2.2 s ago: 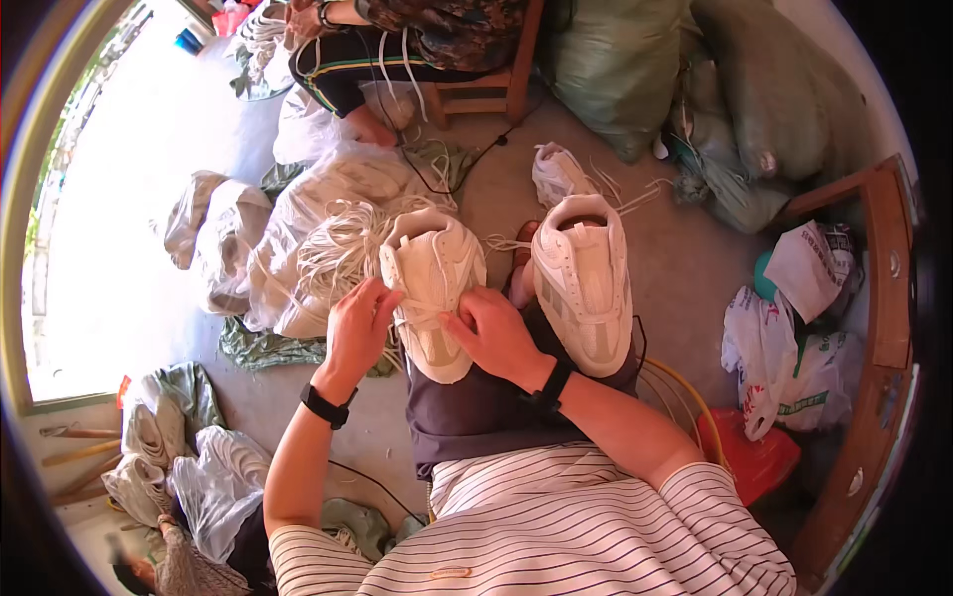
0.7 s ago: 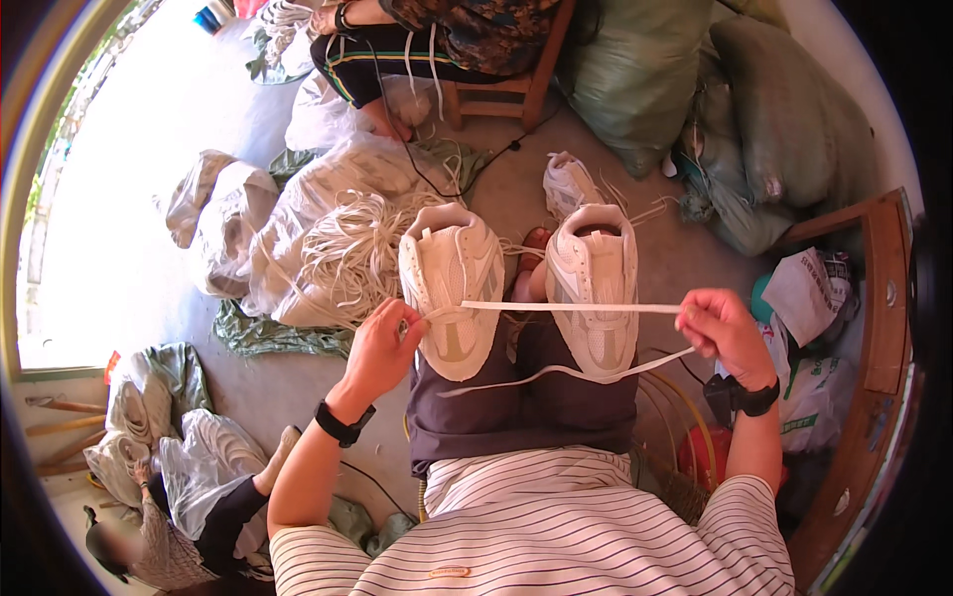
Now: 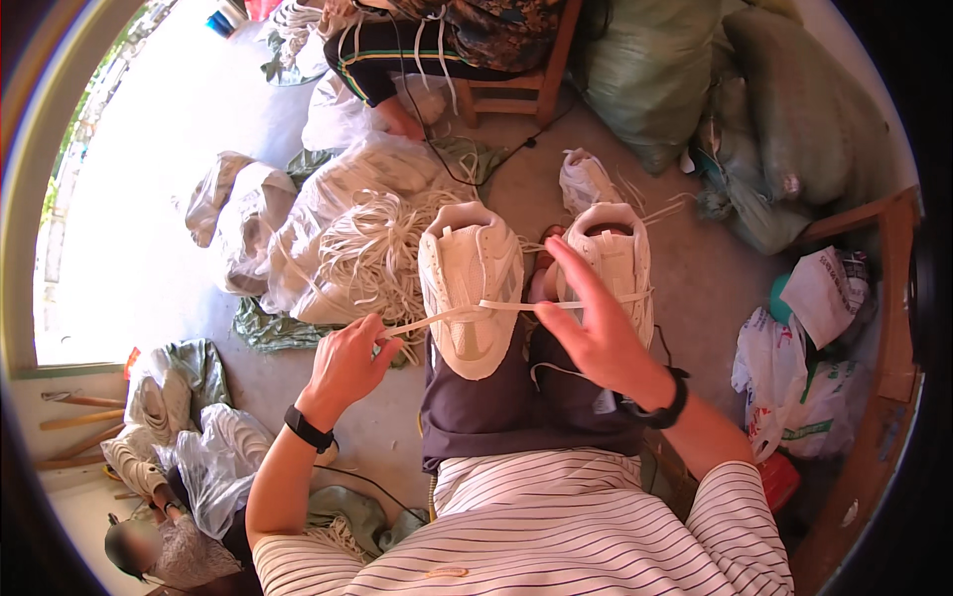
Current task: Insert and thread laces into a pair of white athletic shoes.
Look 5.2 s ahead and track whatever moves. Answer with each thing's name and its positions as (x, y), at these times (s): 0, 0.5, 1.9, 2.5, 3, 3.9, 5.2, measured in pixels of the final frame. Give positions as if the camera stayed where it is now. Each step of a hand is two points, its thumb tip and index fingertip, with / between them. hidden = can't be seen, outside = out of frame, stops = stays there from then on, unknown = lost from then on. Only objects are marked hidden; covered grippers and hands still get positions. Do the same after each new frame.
white athletic shoe: (472, 288) (464, 293) (459, 385) (473, 441) (461, 464) (438, 504) (438, 469)
flat white shoelace: (479, 307) (419, 322) (323, 390) (309, 425) (301, 450) (303, 424) outside
left hand: (397, 337)/(381, 339) (279, 353)/(277, 353) (116, 479)/(117, 480) (118, 543)/(111, 538) (126, 572)/(121, 569) (117, 556)/(116, 555) (402, 465)/(400, 463)
right hand: (552, 304)/(559, 244) (474, 300)/(509, 244) (481, 375)/(512, 311) (492, 423)/(527, 366) unknown

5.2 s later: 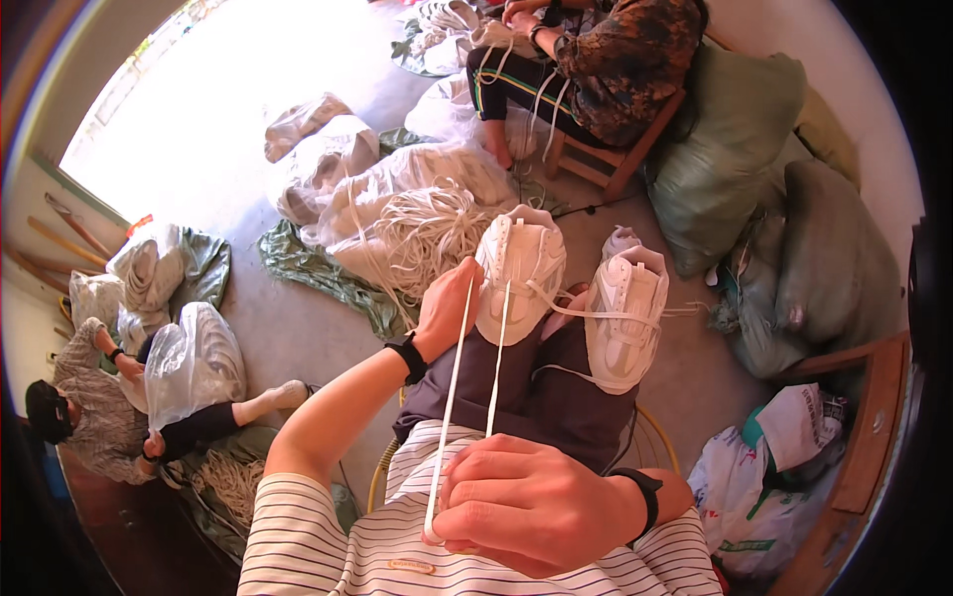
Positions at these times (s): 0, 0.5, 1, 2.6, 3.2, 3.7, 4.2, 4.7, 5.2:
white athletic shoe: (518, 274) (519, 276) (518, 275) (514, 254) (525, 225) (529, 205) (531, 203) (531, 209) (523, 222)
flat white shoelace: (496, 380) (499, 381) (500, 380) (462, 326) (508, 234) (511, 209) (513, 212) (512, 221) (502, 235)
left hand: (484, 271)/(476, 276) (492, 271)/(480, 278) (492, 271)/(483, 277) (491, 261)/(491, 260) (504, 231)/(512, 215) (509, 214)/(528, 195) (510, 214)/(521, 200) (515, 209)/(515, 207) (514, 220)/(506, 215)
right hand: (442, 546)/(443, 529) (456, 537)/(452, 514) (459, 530)/(452, 506) (507, 277)/(516, 248) (525, 222)/(568, 198) (527, 209)/(565, 182) (533, 206)/(567, 179) (532, 208)/(567, 181) (528, 216)/(564, 186)

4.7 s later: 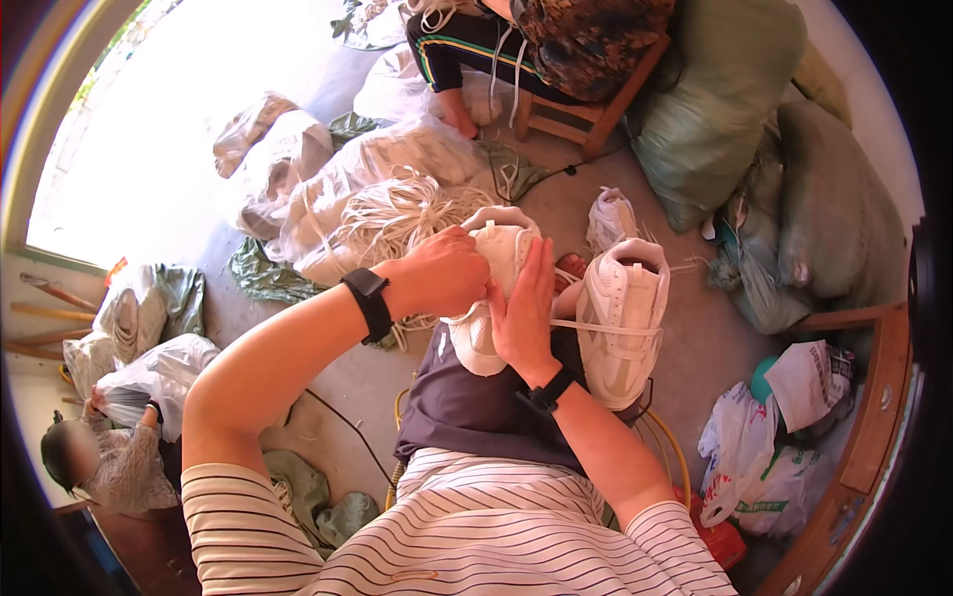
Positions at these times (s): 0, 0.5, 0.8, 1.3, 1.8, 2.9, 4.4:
white athletic shoe: (496, 289) (486, 315) (488, 325) (493, 328) (497, 299) (479, 276) (451, 286)
flat white shoelace: (471, 313) (460, 336) (463, 345) (472, 342) (487, 315) (475, 297) (555, 290)
left hand: (473, 295)/(472, 289) (473, 314)/(462, 302) (480, 319)/(464, 312) (505, 303)/(494, 299) (479, 309)/(472, 291) (466, 300)/(465, 319) (428, 296)/(434, 314)
right hand: (497, 281)/(544, 238) (492, 302)/(541, 255) (496, 308)/(546, 264) (510, 310)/(551, 264) (496, 301)/(501, 290) (482, 280)/(492, 280) (809, 259)/(805, 253)

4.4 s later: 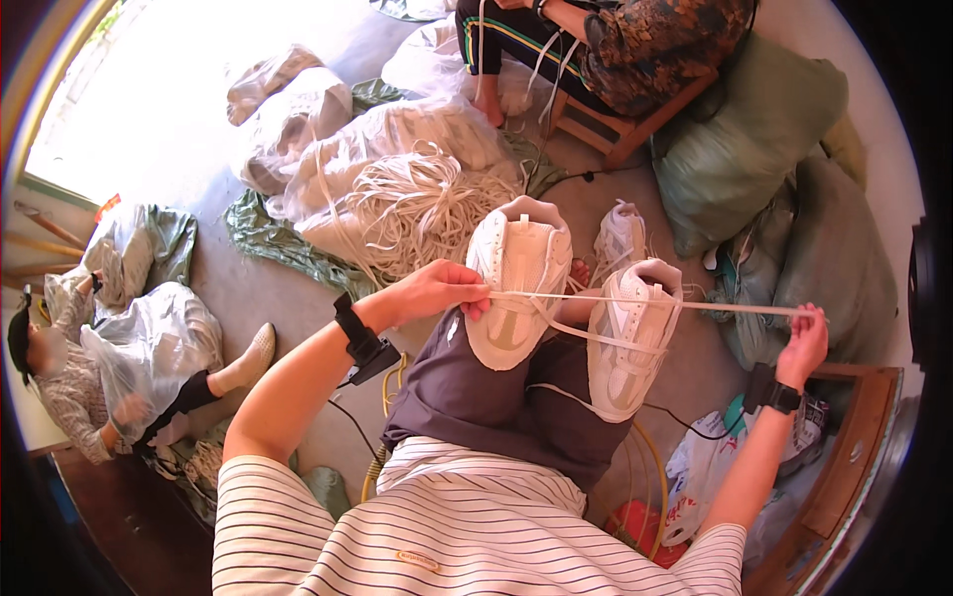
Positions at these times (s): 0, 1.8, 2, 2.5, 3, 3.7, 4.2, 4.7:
white athletic shoe: (517, 280) (534, 270) (535, 271) (548, 268) (542, 264) (543, 271) (548, 278) (567, 267)
flat white shoelace: (610, 299) (592, 266) (594, 265) (595, 264) (589, 253) (602, 297) (591, 369) (599, 365)
left hand: (493, 287)/(492, 307) (510, 303)/(509, 275) (522, 304)/(511, 263) (541, 301)/(513, 219) (536, 298)/(510, 215) (529, 289)/(510, 214) (561, 317)/(565, 307) (584, 333)/(594, 320)
right hand: (822, 309)/(819, 303) (713, 227)/(715, 257) (713, 222)/(711, 254) (700, 200)/(707, 231) (700, 178)/(709, 208) (743, 291)/(723, 334) (655, 416)/(663, 430) (669, 402)/(672, 420)

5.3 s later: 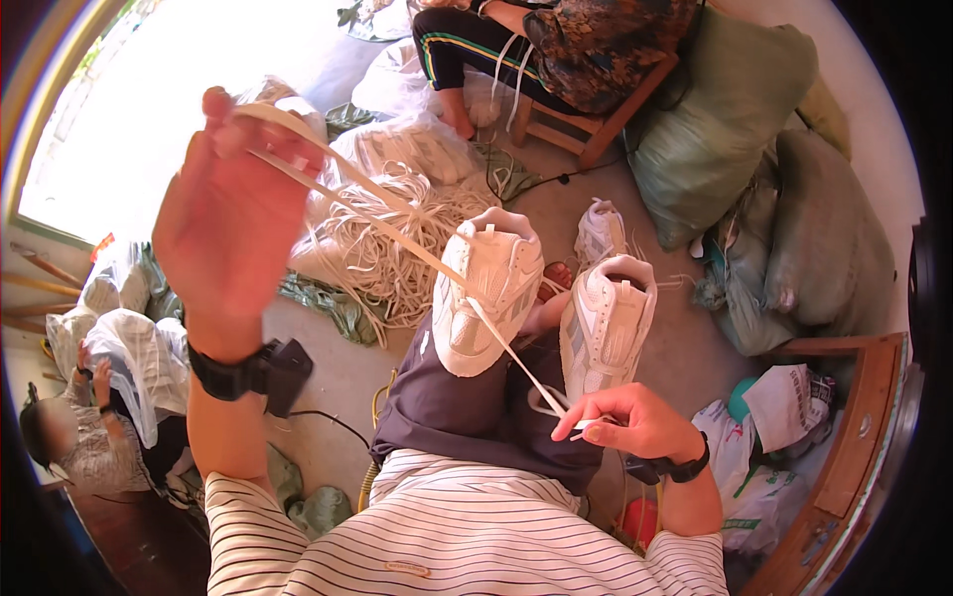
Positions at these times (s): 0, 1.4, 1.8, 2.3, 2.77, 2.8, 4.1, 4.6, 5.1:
white athletic shoe: (485, 289) (485, 289) (480, 281) (499, 279) (516, 277) (521, 278) (510, 331) (487, 340) (487, 336)
flat white shoelace: (471, 295) (478, 304) (467, 290) (476, 285) (465, 272) (465, 272) (278, 299) (251, 314) (270, 307)
left hand: (194, 152)/(218, 111) (448, 294)/(440, 277) (445, 293)/(433, 283) (456, 276)/(448, 267) (403, 251)/(400, 244) (393, 246)/(390, 239) (45, 280)/(43, 286) unknown
right hand: (592, 429)/(605, 439) (528, 299)/(556, 263) (494, 287)/(543, 251) unknown

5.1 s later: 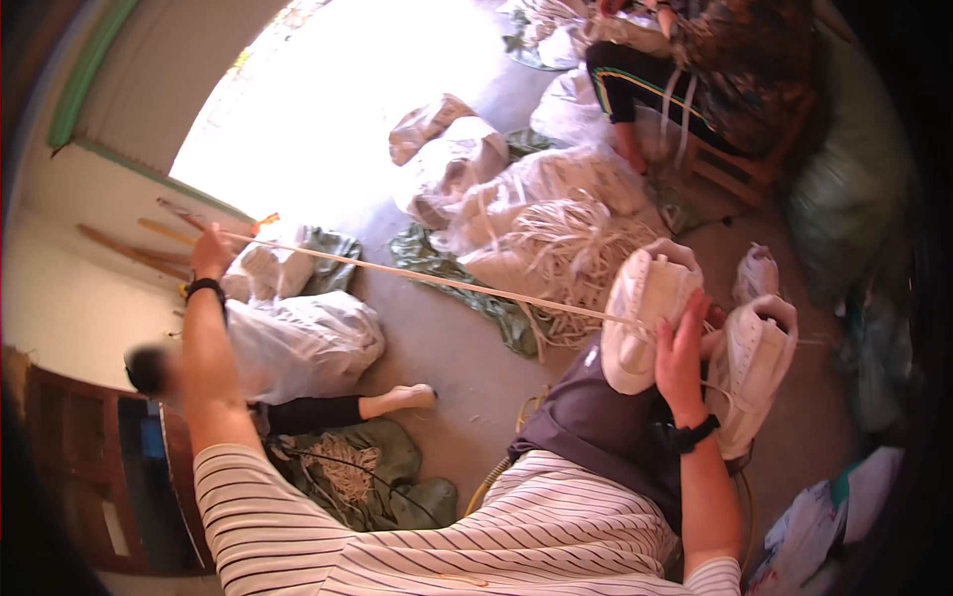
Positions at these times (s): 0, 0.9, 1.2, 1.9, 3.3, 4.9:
white athletic shoe: (648, 314) (668, 294) (668, 294) (663, 285) (656, 288) (668, 290)
flat white shoelace: (462, 285) (587, 337) (648, 354) (649, 338) (629, 332) (639, 309)
left hand: (222, 230)/(217, 228) (418, 188)/(429, 183) (614, 282)/(610, 286) (637, 286)/(629, 288) (624, 289)/(630, 290) (641, 300)/(652, 283)
right hand: (665, 320)/(700, 287) (626, 410)/(639, 402) (586, 467)/(599, 445) (605, 414)/(617, 396) (669, 317)/(691, 280) (664, 301)/(699, 273)

